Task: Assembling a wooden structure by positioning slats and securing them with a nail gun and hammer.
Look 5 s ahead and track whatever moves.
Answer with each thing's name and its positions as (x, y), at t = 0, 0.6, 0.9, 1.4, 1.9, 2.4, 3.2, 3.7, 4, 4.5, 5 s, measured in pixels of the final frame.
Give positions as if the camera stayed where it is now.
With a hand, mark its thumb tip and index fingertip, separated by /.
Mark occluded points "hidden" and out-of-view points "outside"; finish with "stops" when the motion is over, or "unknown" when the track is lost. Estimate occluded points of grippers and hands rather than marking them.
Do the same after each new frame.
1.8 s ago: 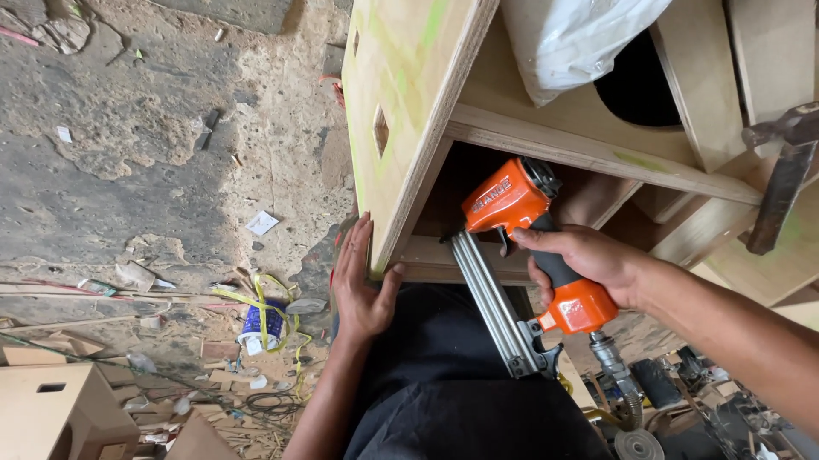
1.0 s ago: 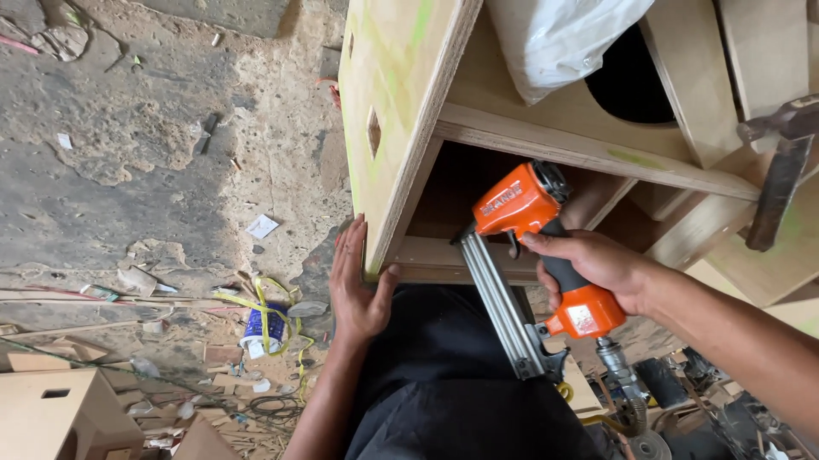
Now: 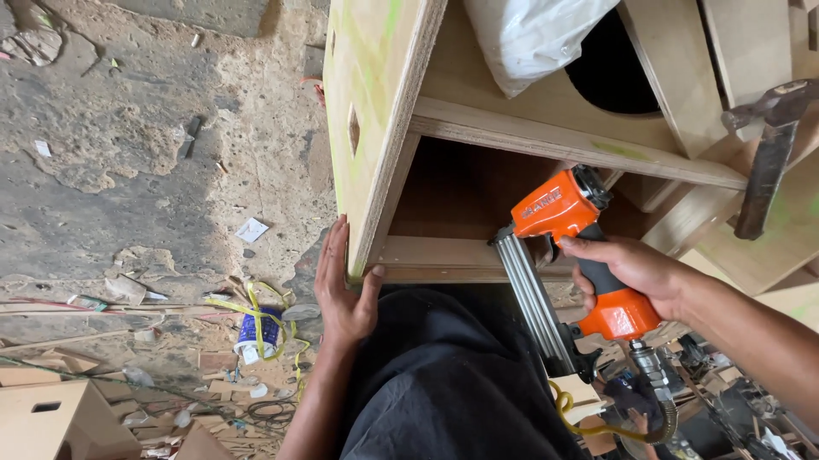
orange pneumatic nail gun: (572, 262) (583, 263) (585, 259) (601, 276) (601, 276) (577, 273) (559, 267) (527, 264) (516, 265) (499, 260) (570, 268)
left hand: (375, 267)/(345, 225) (375, 269)/(344, 227) (374, 269)/(344, 229) (373, 269)/(343, 228) (374, 269)/(343, 226) (374, 268)/(344, 225) (375, 266)/(345, 224) (372, 265)/(344, 222) (377, 265)/(345, 223) (379, 264)/(348, 222) (399, 295)/(390, 236)
right hand: (562, 245)/(565, 262) (563, 249)/(584, 291) (564, 247)/(583, 276) (583, 264)/(606, 300) (584, 264)/(604, 303) (561, 262)/(593, 309) (548, 263)/(569, 295) (517, 258)/(512, 278) (502, 252)/(519, 289) (482, 250)/(517, 296) (559, 260)/(577, 302)

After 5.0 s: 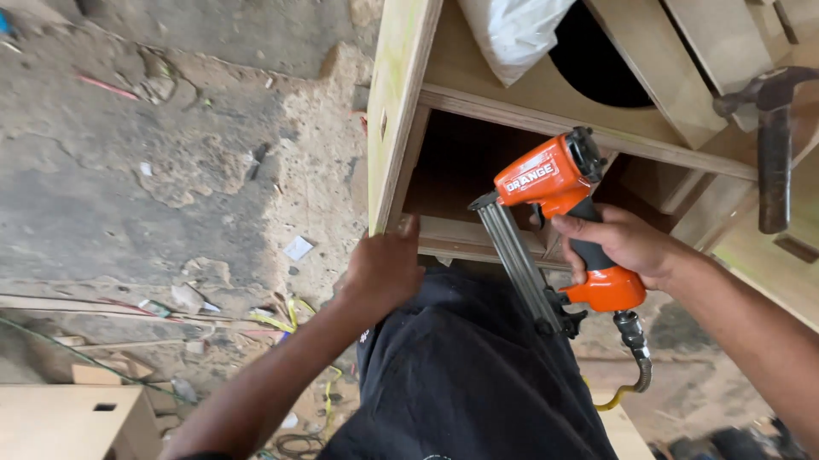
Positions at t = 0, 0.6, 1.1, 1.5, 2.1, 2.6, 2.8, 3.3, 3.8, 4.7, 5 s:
orange pneumatic nail gun: (561, 230) (650, 296) (696, 324) (698, 334) (706, 341) (721, 348) (731, 345) (718, 341) (718, 343) (739, 373) (739, 373)
left hand: (414, 270)/(409, 219) (384, 275)/(373, 252) (423, 289)/(414, 227) (416, 278)/(413, 216) (435, 274)/(392, 228) (423, 280)/(385, 235) (437, 287)/(393, 242) (411, 283)/(386, 243) (404, 274)/(385, 231) (561, 264)/(527, 243) (551, 259)/(530, 239)
right hand: (550, 222)/(570, 264) (645, 296)/(642, 327) (702, 321)/(678, 327) (708, 337)/(680, 323) (714, 343)/(690, 332) (732, 346)/(706, 347) (742, 347)/(713, 331) (726, 342)/(711, 344) (725, 344)/(710, 339) (745, 364)/(707, 383) (743, 368)/(712, 384)

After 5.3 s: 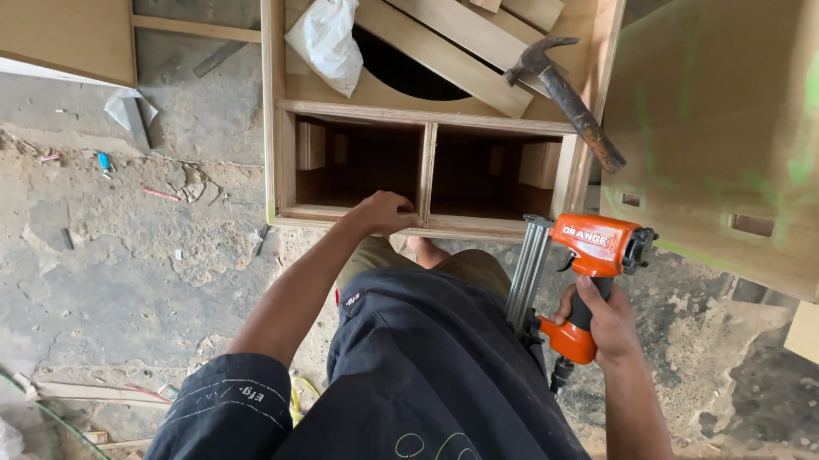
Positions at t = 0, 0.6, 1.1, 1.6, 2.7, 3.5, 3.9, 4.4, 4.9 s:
orange pneumatic nail gun: (577, 279) (544, 158) (543, 148) (542, 141) stops
claw hammer: (568, 102) (568, 102) (568, 102) (571, 82) hidden hidden (383, 182) hidden hidden
left hand: (424, 223)/(414, 213) (423, 223)/(402, 215) (425, 219)/(402, 217) (424, 217)/(396, 218) (349, 210)/(341, 201) (275, 130)/(258, 122) stops
right hand: (580, 272)/(567, 304) (535, 158)/(543, 170) (535, 151)/(554, 157) (612, 134)/(623, 110) (396, 180)/(386, 175) (326, 179)/(336, 172) (334, 185)/(343, 179) (364, 197)/(372, 191) (374, 199)/(382, 194)

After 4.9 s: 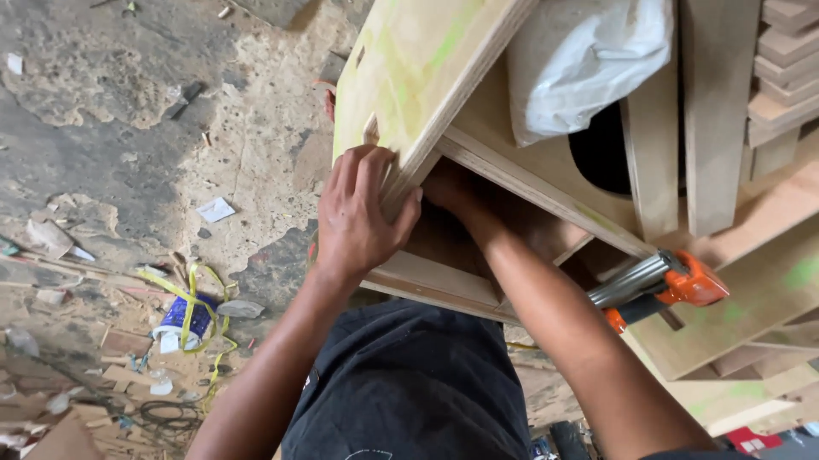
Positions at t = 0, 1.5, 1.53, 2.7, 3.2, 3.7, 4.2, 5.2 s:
claw hammer: hidden (440, 166) (440, 166) (446, 188) (467, 183) (454, 176) (485, 209) (635, 338)
left hand: (412, 192)/(391, 161) (420, 189)/(396, 158) (420, 189)/(396, 158) (423, 187)/(396, 152) (425, 187)/(397, 152) (423, 186)/(398, 153) (467, 273)/(456, 261) (511, 321)/(478, 271)
right hand: (429, 215)/(436, 204) (422, 167)/(430, 163) (423, 168)/(431, 164) (427, 195)/(435, 205) (448, 199)/(458, 209) (442, 178)/(446, 174) (456, 211)/(464, 220) (631, 405)/(644, 397)

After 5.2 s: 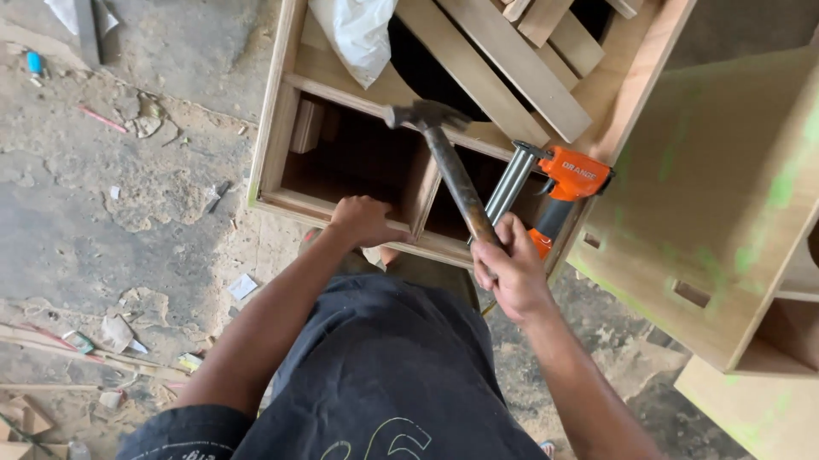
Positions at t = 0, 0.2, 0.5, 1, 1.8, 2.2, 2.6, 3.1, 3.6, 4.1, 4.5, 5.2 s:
claw hammer: (452, 172) (495, 190) (477, 208) (439, 267) (448, 248) (443, 205) (445, 219) (449, 228) (515, 251) (518, 270) (528, 282) (483, 214)
left hand: (413, 243)/(389, 217) (410, 239)/(390, 221) (400, 233)/(380, 214) (393, 232)/(380, 220) (382, 250)/(381, 220) (366, 232)/(367, 218) (380, 237)/(370, 217) (380, 244)/(369, 217) (415, 243)/(389, 228) (426, 248)/(399, 226) (348, 221)/(330, 190) (276, 198)/(240, 186)
right hand: (486, 248)/(501, 243) (490, 297)/(515, 247) (475, 259)/(486, 242) (454, 295)/(465, 277) (451, 278)/(465, 275) (445, 237)/(451, 229) (443, 232)/(453, 236) (449, 243)/(457, 248) (507, 272)/(503, 260) (510, 294)/(509, 280) (518, 302)/(518, 288) (468, 226)/(469, 224)

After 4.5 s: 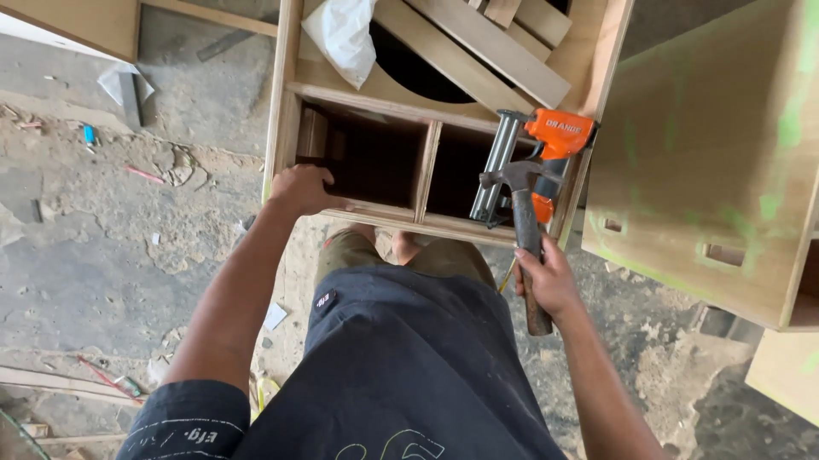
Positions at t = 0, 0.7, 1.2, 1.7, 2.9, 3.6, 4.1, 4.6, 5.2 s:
claw hammer: (527, 233) (475, 179) (445, 141) (434, 137) (428, 146) stops
bunch of wooden slats: hidden outside outside outside outside outside outside outside (149, 69)
left hand: (351, 207)/(333, 184) (284, 192)/(252, 187) (272, 191)/(265, 191) (208, 225)/(216, 240) (256, 37)/(255, 34) outside outside outside (175, 137)/(192, 143)
right hand: (520, 251)/(519, 240) (462, 189)/(463, 190) (430, 148)/(434, 151) (418, 149)/(431, 155) (473, 169)/(504, 154) (513, 254)/(545, 250) unknown

